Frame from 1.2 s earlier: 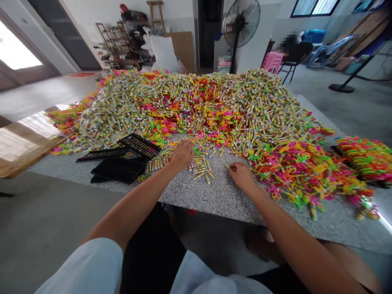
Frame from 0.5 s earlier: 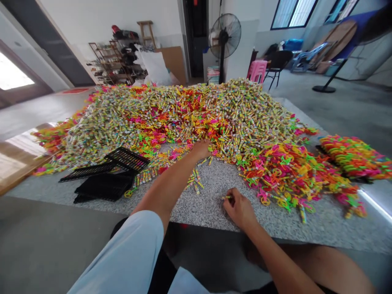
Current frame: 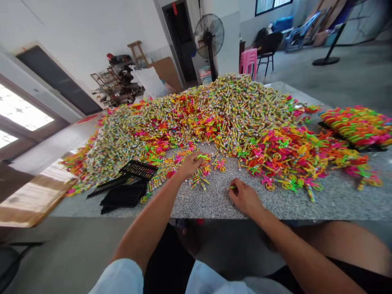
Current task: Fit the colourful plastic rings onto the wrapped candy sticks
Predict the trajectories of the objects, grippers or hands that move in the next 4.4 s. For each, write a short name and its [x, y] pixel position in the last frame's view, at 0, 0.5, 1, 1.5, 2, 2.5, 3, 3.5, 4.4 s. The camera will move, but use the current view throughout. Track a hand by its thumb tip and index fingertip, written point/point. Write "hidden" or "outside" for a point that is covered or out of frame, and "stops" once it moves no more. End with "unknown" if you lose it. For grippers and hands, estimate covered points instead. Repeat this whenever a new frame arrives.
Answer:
wrapped candy stick: [232, 187] [233, 190] [235, 181] [240, 185] [235, 188] [236, 187] [234, 193] [231, 194] [230, 193]
pink plastic ring: hidden [194, 169] [219, 194] [219, 194] [219, 194] [219, 194] [219, 194] [214, 198] [215, 201]
left hand: [203, 159]/[205, 154] [190, 160]/[198, 165] [223, 182]/[226, 178] [226, 186]/[225, 185] [225, 185]/[225, 184] [227, 187]/[226, 188] [225, 184]/[220, 192] [225, 184]/[220, 193] [227, 183]/[225, 194]
right hand: [231, 189]/[231, 187] [234, 190]/[235, 190] [237, 182]/[239, 181] [239, 186]/[240, 183] [233, 190]/[231, 185] [233, 189]/[232, 186] [230, 195]/[230, 191] stops

